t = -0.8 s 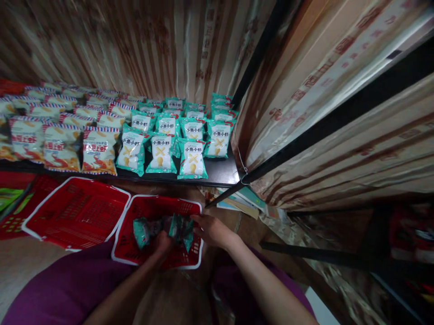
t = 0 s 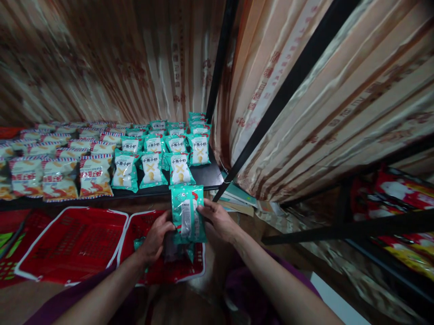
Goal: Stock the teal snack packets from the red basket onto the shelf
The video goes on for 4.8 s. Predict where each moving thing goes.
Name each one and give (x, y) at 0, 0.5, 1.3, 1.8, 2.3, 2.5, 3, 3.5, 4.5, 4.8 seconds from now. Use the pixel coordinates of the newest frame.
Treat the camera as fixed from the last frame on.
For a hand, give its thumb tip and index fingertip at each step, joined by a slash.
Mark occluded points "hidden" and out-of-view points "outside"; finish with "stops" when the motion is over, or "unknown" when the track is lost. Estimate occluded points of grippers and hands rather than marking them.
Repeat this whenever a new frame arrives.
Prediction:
teal snack packet: (188, 214) (189, 216) (189, 207) (176, 182) (177, 180) (178, 181) (178, 180) (178, 183) (176, 187) (176, 187)
left hand: (177, 226)/(181, 214) (181, 209)/(183, 211) (183, 218)/(185, 213) (171, 192)/(174, 189) (176, 196)/(174, 188) (175, 194)/(174, 188) (175, 195)/(175, 189) (175, 195)/(177, 189) (174, 198)/(177, 191) (173, 201)/(176, 194)
right hand: (199, 208)/(191, 203) (198, 208)/(191, 205) (199, 201)/(195, 197) (188, 198)/(186, 187) (187, 196)/(186, 186) (187, 197)/(186, 187) (190, 199)/(188, 186) (190, 202)/(190, 186) (195, 199)/(192, 189) (195, 200)/(195, 184)

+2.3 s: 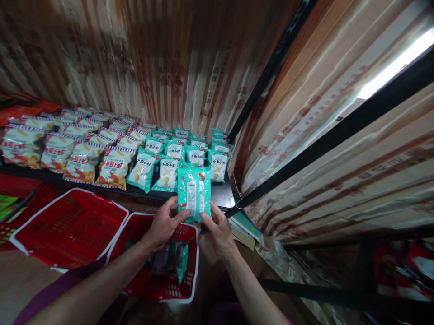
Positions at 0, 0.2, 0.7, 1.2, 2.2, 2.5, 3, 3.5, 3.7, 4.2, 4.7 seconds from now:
teal snack packet: (194, 193) (195, 194) (195, 194) (194, 196) (192, 200) (191, 200) (195, 217) (201, 210) (194, 214) (183, 217) (182, 217)
left hand: (192, 210)/(189, 200) (191, 208)/(189, 200) (190, 208)/(189, 201) (190, 208)/(192, 202) (189, 211)/(192, 204) (187, 214)/(190, 207) (188, 242)/(195, 226) (181, 226)/(185, 215) (176, 205)/(177, 203) (172, 197)/(172, 196) (170, 195)/(169, 197)
right hand: (201, 212)/(200, 201) (201, 213)/(200, 202) (204, 217)/(203, 202) (203, 220)/(204, 202) (209, 218)/(206, 206) (208, 219)/(210, 202) (203, 237)/(198, 214) (202, 231)/(195, 221) (199, 233)/(192, 223) (193, 236)/(187, 226) (191, 237)/(185, 224)

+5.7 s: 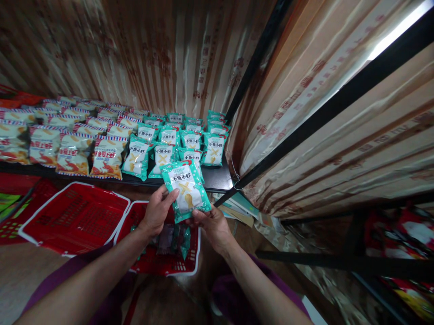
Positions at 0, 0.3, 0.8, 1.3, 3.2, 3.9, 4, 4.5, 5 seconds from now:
teal snack packet: (186, 190) (185, 190) (184, 190) (202, 194) (216, 157) stops
left hand: (179, 189)/(180, 184) (178, 189)/(179, 183) (178, 189)/(179, 183) (193, 194)/(197, 191) (215, 192)/(217, 175) (215, 192)/(219, 174) (215, 192)/(219, 174) (219, 193)/(220, 178) (210, 190)/(213, 179)
right hand: (194, 212)/(194, 211) (196, 211)/(196, 211) (201, 207)/(195, 206) (210, 201)/(205, 197) (222, 166)/(220, 163) (223, 170)/(228, 159) (224, 172)/(231, 159) (222, 178)/(217, 166) (212, 179)/(217, 166)

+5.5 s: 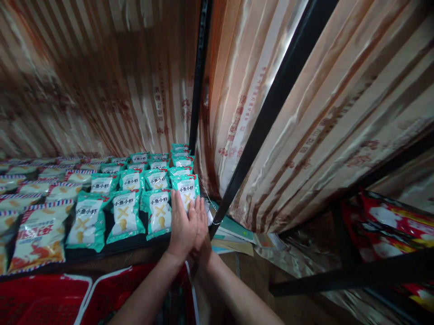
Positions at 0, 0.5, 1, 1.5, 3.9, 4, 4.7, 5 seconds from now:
teal snack packet: hidden hidden hidden hidden outside outside (153, 250) (157, 238)
left hand: (192, 205)/(178, 190) (186, 186)/(170, 176) (185, 181)/(175, 174) (185, 183)/(170, 174) (111, 323)/outside unknown
right hand: (188, 220)/(193, 202) (188, 219)/(193, 200) (190, 217)/(193, 199) (196, 216)/(194, 198) (166, 290)/(156, 294) (166, 286)/(157, 286) (157, 264)/(163, 226) (160, 247)/(165, 217)

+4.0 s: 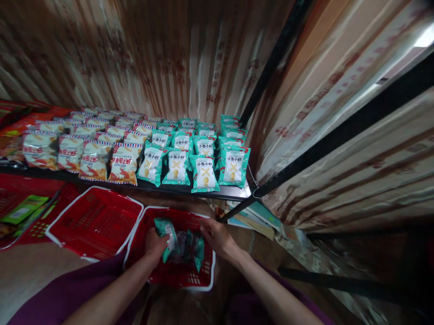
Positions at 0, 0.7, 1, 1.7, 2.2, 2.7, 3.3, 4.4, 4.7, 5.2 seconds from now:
teal snack packet: (160, 238) (211, 198) (215, 189) (208, 180) (203, 174) (204, 174) (206, 172) (201, 170) (204, 169) (219, 174)
right hand: (203, 228)/(196, 225) (222, 205)/(220, 182) (224, 195)/(221, 176) (225, 188)/(222, 178) (215, 189)/(215, 181) (222, 192)/(217, 180) (213, 193)/(224, 176) (216, 196)/(234, 172) (215, 197)/(215, 175) (220, 188)/(223, 172)

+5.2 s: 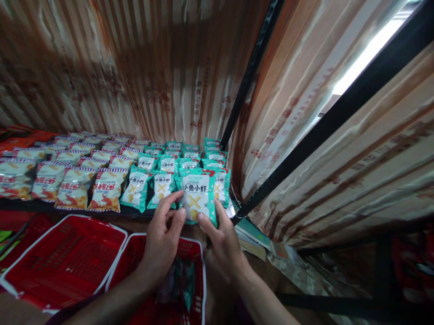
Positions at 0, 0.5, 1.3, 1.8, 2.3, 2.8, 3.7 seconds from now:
teal snack packet: (198, 199) (184, 208) (180, 206) (181, 205) (189, 208) (197, 196) (221, 184)
left hand: (183, 207)/(181, 193) (170, 190)/(169, 190) (161, 186)/(158, 189) (161, 189)/(157, 193) (166, 194)/(165, 198) (191, 199)/(179, 187) (220, 199)/(203, 177)
right hand: (199, 213)/(202, 195) (193, 222)/(191, 201) (190, 221)/(188, 207) (192, 220)/(195, 215) (202, 219)/(208, 217) (205, 212)/(213, 205) (232, 210)/(230, 190)

